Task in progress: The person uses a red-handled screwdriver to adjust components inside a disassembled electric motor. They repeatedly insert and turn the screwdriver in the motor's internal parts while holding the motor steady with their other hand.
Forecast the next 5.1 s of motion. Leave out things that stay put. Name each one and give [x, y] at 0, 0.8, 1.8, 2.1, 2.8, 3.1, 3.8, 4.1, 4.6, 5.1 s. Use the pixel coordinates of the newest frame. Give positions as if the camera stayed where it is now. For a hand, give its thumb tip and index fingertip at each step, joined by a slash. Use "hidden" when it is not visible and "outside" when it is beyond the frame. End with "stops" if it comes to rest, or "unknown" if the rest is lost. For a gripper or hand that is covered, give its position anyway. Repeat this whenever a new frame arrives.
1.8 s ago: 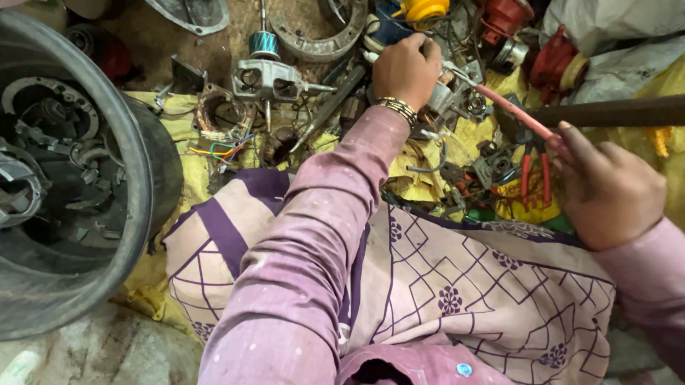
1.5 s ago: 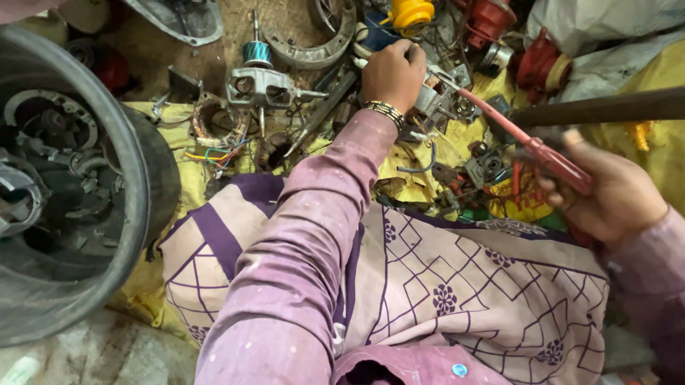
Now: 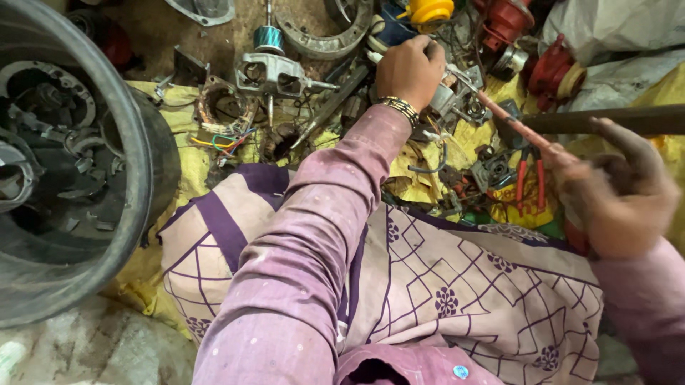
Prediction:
right hand: [585, 161]/[591, 134] [550, 177]/[542, 156] [553, 162]/[555, 143] [555, 163]/[556, 144] [556, 161]/[555, 145] [555, 160]/[552, 145] [578, 154]/[579, 137] [581, 162]/[560, 156] [582, 162]/[553, 160] [563, 158]/[543, 152]

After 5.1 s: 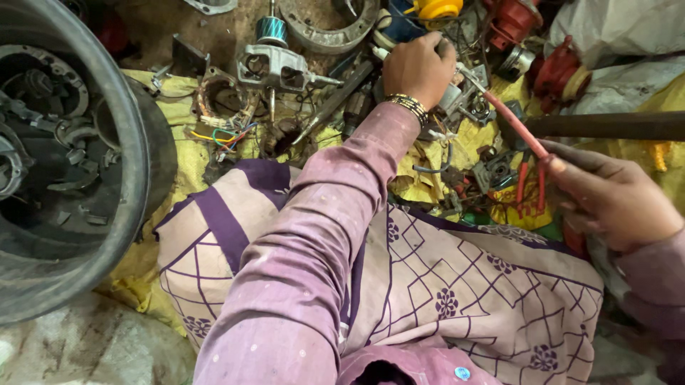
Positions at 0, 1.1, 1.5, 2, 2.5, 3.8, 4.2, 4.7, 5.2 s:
red-handled screwdriver: [518, 126] [529, 129] [529, 115] [535, 119] [504, 109] [470, 113] [462, 95] [485, 133] [524, 141]
grey electric motor with copper windings: [444, 94] [442, 94] [441, 95] [440, 95] [447, 97] [452, 107] [466, 108] stops
left hand: [448, 40]/[442, 48] [442, 37]/[438, 46] [442, 38]/[437, 48] [442, 38]/[436, 49] [450, 30]/[443, 44] [446, 70]/[459, 66] [444, 152]/[569, 116] outside unknown
right hand: [567, 164]/[546, 157] [576, 146]/[570, 130] [564, 155]/[573, 131] [583, 154]/[588, 125] [538, 144]/[545, 115] [452, 153]/[456, 151] [448, 145]/[456, 134] [475, 163]/[483, 149] [504, 172]/[516, 159]

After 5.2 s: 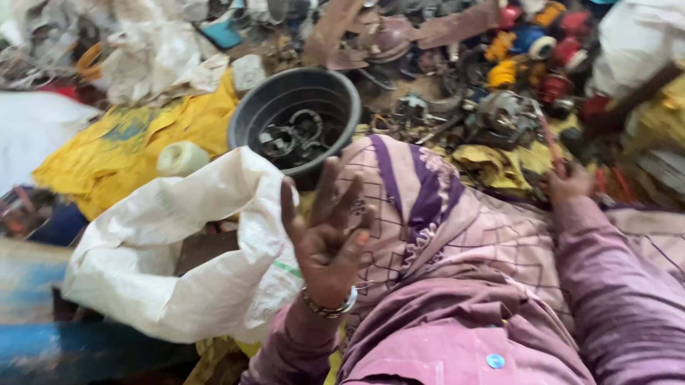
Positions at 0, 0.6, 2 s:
red-handled screwdriver: [550, 142] [546, 120] [547, 133]
left hand: [363, 233]/[283, 180] [405, 207]/[392, 165] [434, 221]/[424, 213]
right hand: [545, 165]/[552, 157] [534, 163]/[544, 157] [534, 159]/[538, 157]

